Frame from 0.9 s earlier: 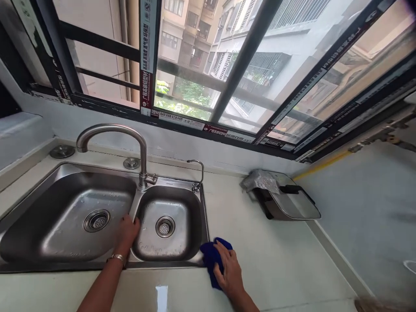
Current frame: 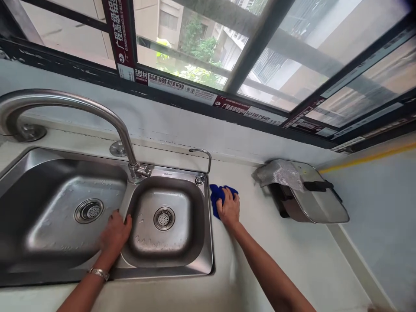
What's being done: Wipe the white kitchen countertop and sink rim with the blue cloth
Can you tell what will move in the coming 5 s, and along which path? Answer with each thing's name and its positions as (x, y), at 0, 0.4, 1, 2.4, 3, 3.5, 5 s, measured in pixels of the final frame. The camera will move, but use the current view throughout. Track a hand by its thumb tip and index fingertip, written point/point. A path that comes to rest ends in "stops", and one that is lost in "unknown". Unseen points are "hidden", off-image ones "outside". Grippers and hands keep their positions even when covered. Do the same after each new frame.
blue cloth: (222, 200) (218, 174) (217, 220) (232, 280) (276, 264) (227, 273) (220, 287)
left hand: (127, 215)/(118, 213) (127, 215)/(116, 214) (127, 215)/(119, 213) (131, 213)/(119, 212) (131, 213)/(119, 213) (130, 214)/(118, 215) outside/(233, 289)
right hand: (220, 200)/(222, 189) (214, 172)/(217, 164) (216, 223)/(215, 207) (234, 289)/(235, 266) (271, 262)/(282, 253) (224, 276)/(225, 262) unknown

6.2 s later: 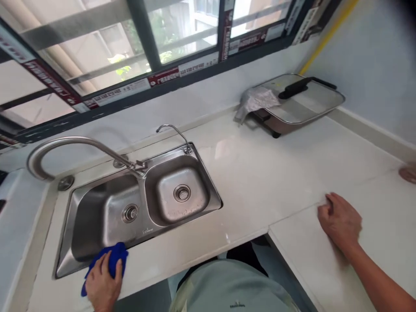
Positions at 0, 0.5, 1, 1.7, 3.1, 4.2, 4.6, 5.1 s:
blue cloth: (106, 267) (216, 216) (274, 191) (252, 145) (210, 152) (264, 141) (300, 185) (286, 192)
left hand: (118, 260)/(109, 250) (221, 234)/(227, 219) (287, 209)/(290, 195) (263, 150)/(260, 141) (218, 151)/(211, 145) (276, 147)/(272, 139) (307, 201)/(318, 186) (270, 203)/(283, 200)
right hand: (326, 207)/(326, 195) (327, 205)/(328, 193) (329, 204)/(329, 191) (330, 202)/(329, 189) (325, 202)/(325, 191) (326, 201)/(327, 188) stops

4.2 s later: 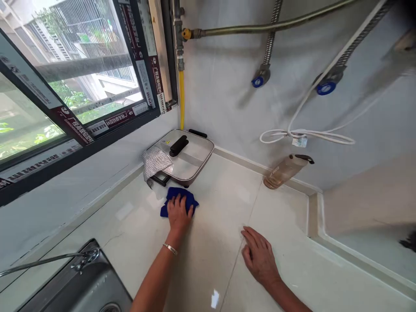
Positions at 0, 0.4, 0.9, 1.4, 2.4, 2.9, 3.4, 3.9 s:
blue cloth: (179, 203) (223, 244) (216, 266) (213, 273) outside (230, 274) (251, 283) (244, 286)
left hand: (191, 205)/(186, 196) (236, 260)/(235, 241) (209, 294)/(217, 281) (200, 257)/(199, 244) (218, 271)/(220, 260) (202, 233)/(203, 221) (212, 240)/(215, 224) (203, 265)/(214, 254)
right hand: (248, 248)/(242, 232) (250, 247)/(241, 233) (249, 247)/(240, 231) (224, 251)/(219, 241) (247, 288)/(241, 279) (261, 253)/(256, 247) (296, 257)/(282, 246) (270, 262)/(263, 256)

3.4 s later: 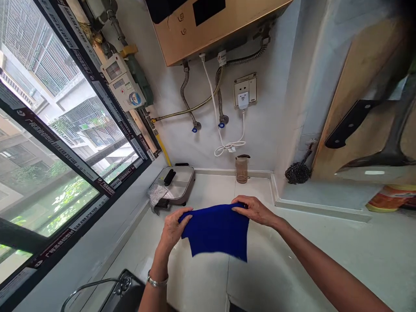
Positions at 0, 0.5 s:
blue cloth: (217, 231) (233, 252)
left hand: (190, 216)/(192, 209) (205, 250)/(211, 240)
right hand: (233, 209)/(232, 209) (242, 228)/(240, 228)

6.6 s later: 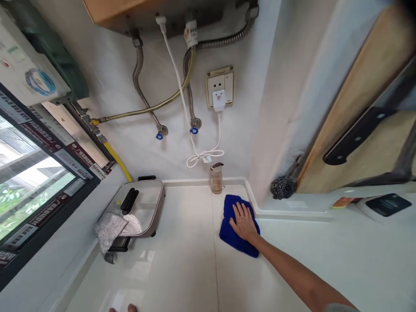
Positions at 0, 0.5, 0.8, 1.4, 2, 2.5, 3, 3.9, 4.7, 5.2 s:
blue cloth: (239, 225) (237, 246) (214, 227) (176, 223) (176, 289) (157, 279) (137, 264) (197, 274) outside (375, 289)
right hand: (233, 219)/(234, 205) (226, 238)/(228, 221) (204, 222)/(209, 209) (167, 224)/(167, 211) (165, 297)/(155, 271) (148, 290)/(137, 271) (120, 262)/(127, 254) (189, 273)/(180, 258) (346, 310)/(330, 278) (344, 264)/(351, 252)

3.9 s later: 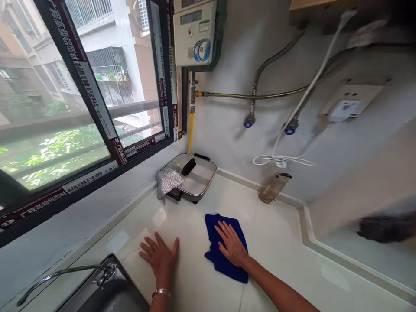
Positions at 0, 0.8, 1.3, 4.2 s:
blue cloth: (227, 247) outside outside (285, 242)
left hand: (173, 240)/(154, 235) (174, 239)/(158, 233) (175, 257)/(164, 246) (172, 256)/(160, 245)
right hand: (220, 243)/(215, 227) outside outside (275, 230)/(283, 222)

